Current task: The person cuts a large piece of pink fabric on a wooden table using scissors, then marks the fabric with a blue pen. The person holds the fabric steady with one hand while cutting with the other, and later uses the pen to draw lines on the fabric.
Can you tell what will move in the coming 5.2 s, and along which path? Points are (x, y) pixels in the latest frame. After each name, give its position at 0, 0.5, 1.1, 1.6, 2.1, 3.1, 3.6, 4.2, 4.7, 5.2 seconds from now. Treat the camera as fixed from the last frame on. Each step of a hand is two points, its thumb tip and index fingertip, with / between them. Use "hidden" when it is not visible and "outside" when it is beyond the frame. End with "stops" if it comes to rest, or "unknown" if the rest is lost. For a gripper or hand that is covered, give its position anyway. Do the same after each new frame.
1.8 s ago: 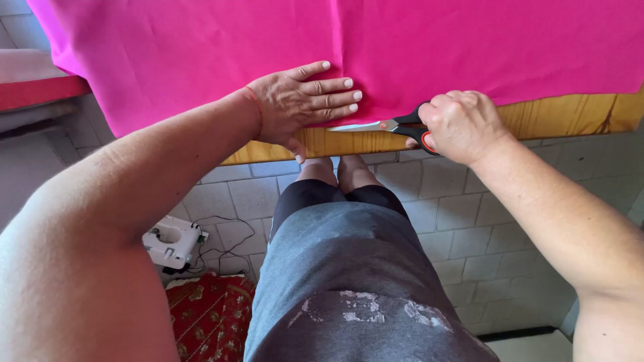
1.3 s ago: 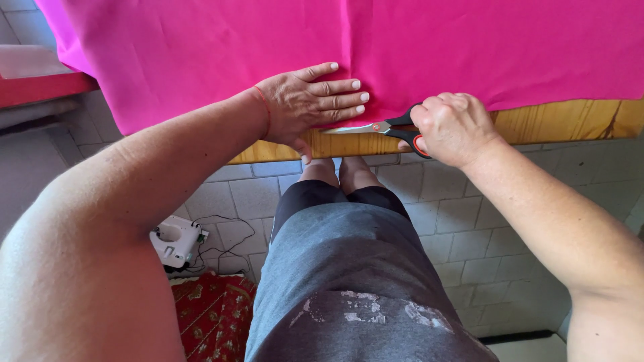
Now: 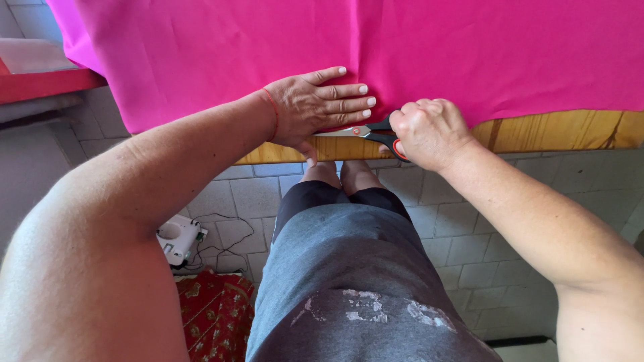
black and red handled scissors: (364, 132) (363, 130) (361, 127) (359, 128) (350, 128) (341, 128) (336, 129) (343, 189) (302, 177) (296, 161)
left hand: (318, 167)/(372, 115) (296, 169)/(329, 75) (253, 196)/(272, 123) (253, 195)/(272, 123) (253, 194)/(272, 122) (254, 193)/(271, 124) (255, 194)/(272, 127) (255, 189)/(272, 120) (249, 184)/(267, 115) (250, 182)/(267, 114)
right hand: (409, 133)/(409, 130) (410, 133)/(408, 129) (401, 136)/(401, 130) (399, 135)/(399, 126) (390, 139)/(391, 129) (381, 135)/(382, 127) (375, 141)/(376, 130) (337, 226)/(350, 223) (286, 198)/(290, 207) (276, 183)/(284, 190)

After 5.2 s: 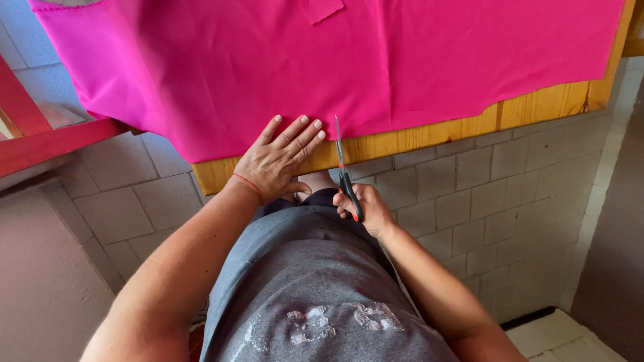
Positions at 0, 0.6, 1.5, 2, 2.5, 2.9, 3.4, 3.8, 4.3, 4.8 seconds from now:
black and red handled scissors: (343, 172) (343, 168) (341, 159) (341, 151) (341, 145) (341, 145) (339, 137) (339, 133) (339, 128) (338, 121)
right hand: (330, 194)/(335, 201) (330, 190)/(340, 200) (329, 179)/(338, 193) (328, 172)/(337, 187) (327, 164)/(334, 181) (328, 165)/(338, 182) (328, 155)/(334, 174) (328, 153)/(333, 174) (328, 145)/(333, 167) (327, 139)/(332, 161)

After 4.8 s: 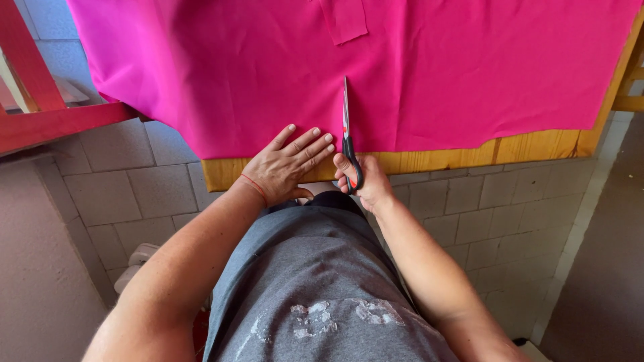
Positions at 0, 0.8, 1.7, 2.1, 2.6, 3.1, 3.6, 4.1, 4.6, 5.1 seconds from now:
black and red handled scissors: (347, 136) (348, 125) (348, 112) (348, 110) (348, 107) (348, 114) (347, 117) (347, 116) (346, 113) (347, 107)
small pink fabric strip: (345, 20) (345, 20) (345, 20) (345, 20) (345, 20) (345, 20) outside hidden hidden hidden
left hand: (311, 200)/(332, 146) (311, 201)/(333, 146) (311, 199)/(333, 146) (311, 199)/(333, 146) (313, 203)/(333, 147) (328, 11)/outside outside unknown
right hand: (335, 151)/(336, 173) (336, 142)/(338, 166) (336, 127)/(338, 152) (336, 126)/(338, 151) (336, 123)/(338, 149) (337, 132)/(335, 154) (335, 135)/(335, 156) (336, 134)/(335, 157) (334, 129)/(334, 154) (335, 122)/(335, 148)

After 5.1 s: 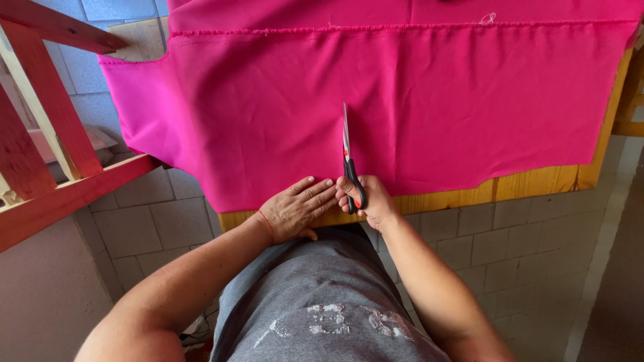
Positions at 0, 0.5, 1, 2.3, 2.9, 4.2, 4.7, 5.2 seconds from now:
black and red handled scissors: (348, 159) (348, 155) (348, 148) (347, 131) (347, 123) (347, 104) (346, 98) (345, 94)
right hand: (337, 174)/(339, 195) (335, 171)/(339, 191) (337, 164)/(339, 186) (336, 146)/(339, 170) (336, 138)/(341, 162) (336, 118)/(341, 145) (335, 111)/(341, 139) (335, 107)/(341, 135)

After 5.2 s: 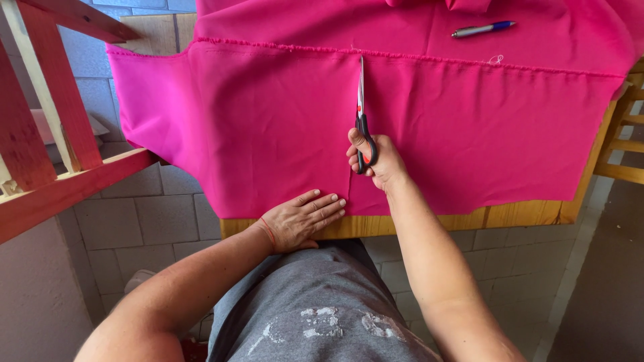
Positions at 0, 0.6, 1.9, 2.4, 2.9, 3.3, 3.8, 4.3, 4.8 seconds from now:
black and red handled scissors: (360, 114) (361, 110) (362, 106) (379, 177) (413, 235) (476, 282) (534, 267) (575, 244) (552, 236)
left hand: (314, 248)/(342, 213) (313, 249)/(343, 213) (314, 254)/(342, 213) (324, 258)/(348, 206) (329, 255)/(355, 203) (402, 267)/(427, 220) (485, 259)/(513, 212) (497, 224)/(541, 185) (502, 229)/(543, 191)
right hand: (350, 126)/(351, 152) (350, 123)/(350, 150) (353, 119)/(352, 146) (374, 194)/(369, 213) (398, 253)/(398, 263) (463, 297)/(465, 304) (518, 284)/(522, 295) (562, 258)/(566, 270) (549, 256)/(548, 264)

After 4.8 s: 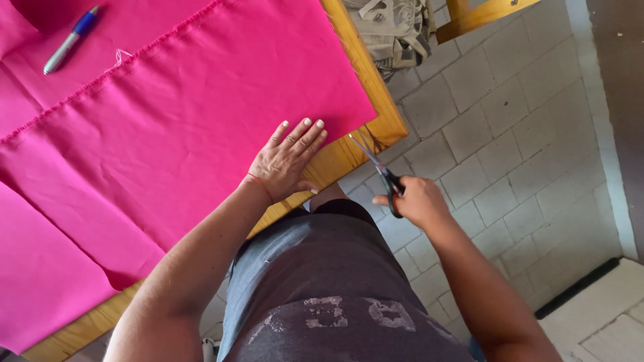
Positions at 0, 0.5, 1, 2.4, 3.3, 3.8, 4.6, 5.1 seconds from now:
black and red handled scissors: (381, 169) (353, 167) (347, 163) (349, 162) (351, 154) (353, 153) (354, 141) (355, 139)
right hand: (382, 195)/(397, 200) (339, 184)/(346, 200) (334, 179)/(337, 198) (336, 179)/(341, 197) (339, 172)/(345, 190) (341, 171)/(348, 190) (342, 158)/(349, 178) (343, 156)/(352, 176)

